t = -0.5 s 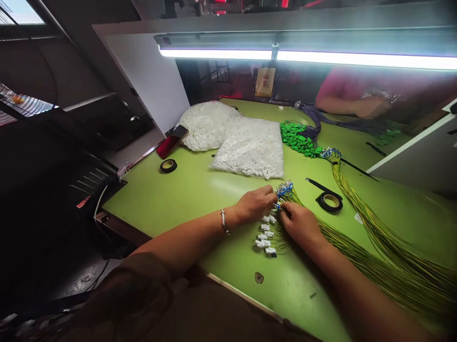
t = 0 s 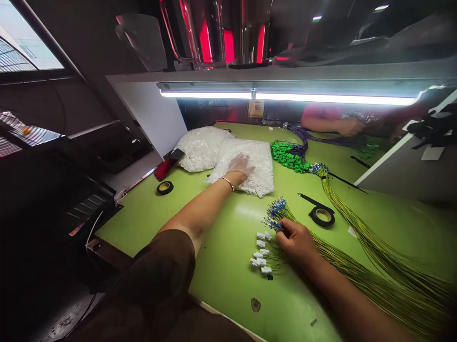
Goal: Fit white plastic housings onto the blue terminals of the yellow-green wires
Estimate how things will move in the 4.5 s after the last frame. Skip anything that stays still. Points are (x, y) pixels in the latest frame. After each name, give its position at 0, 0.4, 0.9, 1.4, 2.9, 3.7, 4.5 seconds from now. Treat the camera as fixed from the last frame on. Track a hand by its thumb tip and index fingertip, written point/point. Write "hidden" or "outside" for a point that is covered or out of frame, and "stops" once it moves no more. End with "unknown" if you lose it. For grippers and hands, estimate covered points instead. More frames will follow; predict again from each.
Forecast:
bunch of yellow-green wires with blue terminals: (321, 247) (322, 247) (327, 254) (331, 259) (332, 259) (331, 257) (329, 256)
handful of white plastic housings: hidden (253, 199) (256, 210) (250, 208) stops
white plastic housing: hidden hidden hidden hidden hidden (260, 211) (266, 225)
left hand: (254, 168)/(248, 158) (255, 180)/(252, 174) (250, 203)/(246, 203) (255, 209)/(260, 207) (276, 233)/(270, 233) (264, 212)/(261, 214) (268, 223)/(268, 222)
right hand: (279, 231)/(281, 236) (280, 231)/(276, 227) (281, 229)/(282, 231) (283, 230)/(285, 233) (280, 235)/(283, 238) (280, 226)/(279, 227) (281, 231)/(283, 233)

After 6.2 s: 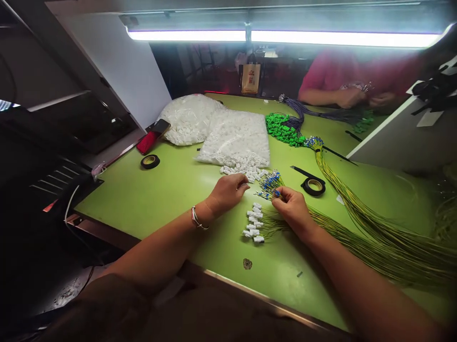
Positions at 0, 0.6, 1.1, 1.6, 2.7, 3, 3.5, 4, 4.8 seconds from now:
white plastic housing: (248, 184) (258, 196) (263, 199) (262, 200) hidden hidden hidden hidden hidden
white plastic housing: hidden hidden hidden hidden hidden hidden (258, 196) (261, 197) (267, 200)
left hand: (249, 188)/(249, 188) (260, 195)/(260, 193) (266, 196)/(259, 197) (266, 200)/(259, 200) (236, 181)/(235, 185) (234, 187)/(235, 187) (260, 193)/(259, 192) (263, 196)/(260, 198) (268, 200)/(264, 199)

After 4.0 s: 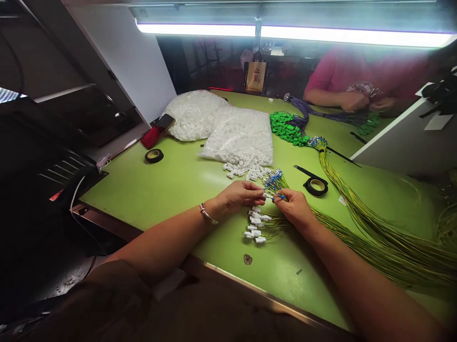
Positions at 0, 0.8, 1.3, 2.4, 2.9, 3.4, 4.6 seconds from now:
white plastic housing: hidden hidden hidden (254, 180) (262, 191) (264, 192) (268, 201)
left hand: (266, 193)/(262, 195) (271, 198)/(267, 197) (273, 204)/(269, 202) (258, 181)/(256, 183) (264, 185)/(259, 188) (266, 189)/(265, 192) (273, 201)/(267, 200)

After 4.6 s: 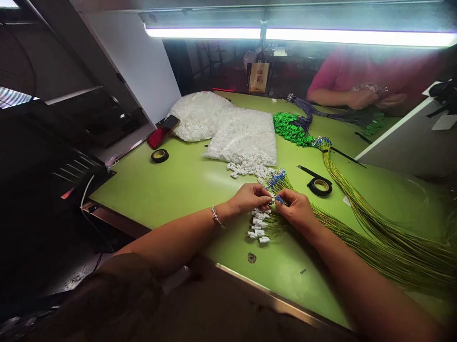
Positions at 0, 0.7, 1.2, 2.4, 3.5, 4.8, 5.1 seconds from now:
white plastic housing: hidden hidden (268, 191) (272, 195) (267, 229) hidden hidden
left hand: (277, 201)/(271, 200) (259, 184)/(262, 187) (272, 189)/(267, 189) (273, 198)/(270, 192) (270, 224)/(279, 228) (268, 194)/(266, 190) (268, 194)/(265, 191)
right hand: (275, 203)/(278, 204) (276, 195)/(275, 195) (278, 197)/(281, 202) (278, 201)/(281, 204) (278, 194)/(279, 196) (279, 199)/(281, 203) (278, 200)/(282, 205)

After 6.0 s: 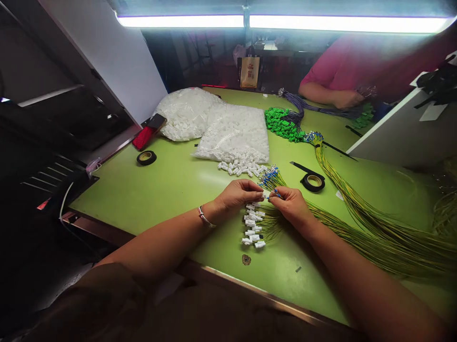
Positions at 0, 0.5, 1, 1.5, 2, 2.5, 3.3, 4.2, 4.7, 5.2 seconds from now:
white plastic housing: (266, 195) (265, 193) (266, 195) (266, 226) hidden hidden hidden hidden hidden hidden
white plastic housing: hidden hidden hidden hidden (233, 173) (254, 190) (260, 193) (262, 191) (263, 193) (266, 194)
left hand: (266, 195)/(261, 192) (264, 192)/(259, 190) (269, 196)/(262, 194) (264, 227)/(266, 224) (231, 177)/(237, 170) (259, 194)/(258, 189) (263, 196)/(259, 192) (263, 195)/(258, 192) (262, 194)/(257, 190) (268, 196)/(264, 191)
right hand: (271, 198)/(272, 203) (273, 197)/(274, 202) (268, 203)/(269, 205) (271, 191)/(272, 191) (270, 195)/(272, 196) (273, 198)/(274, 199) (272, 199)/(274, 202) (272, 195)/(273, 197) stops

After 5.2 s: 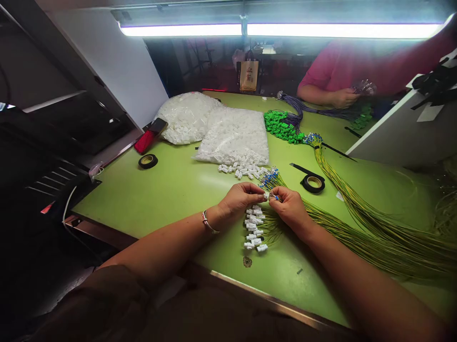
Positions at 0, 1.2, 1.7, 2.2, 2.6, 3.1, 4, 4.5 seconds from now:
white plastic housing: hidden (255, 184) (259, 193) (265, 195) (265, 194) (266, 194) (266, 199) hidden
left hand: (268, 198)/(264, 193) (255, 187)/(252, 186) (261, 189)/(261, 192) (264, 198)/(263, 192) (264, 198)/(259, 195) (264, 197)/(259, 196) (265, 204)/(263, 202) (250, 177)/(252, 176)
right hand: (270, 200)/(270, 200) (270, 196)/(272, 202) (271, 197)/(271, 202) (271, 202)/(271, 209) (268, 199)/(269, 207) (269, 198)/(271, 207) (269, 201)/(270, 207) (275, 191)/(267, 191)

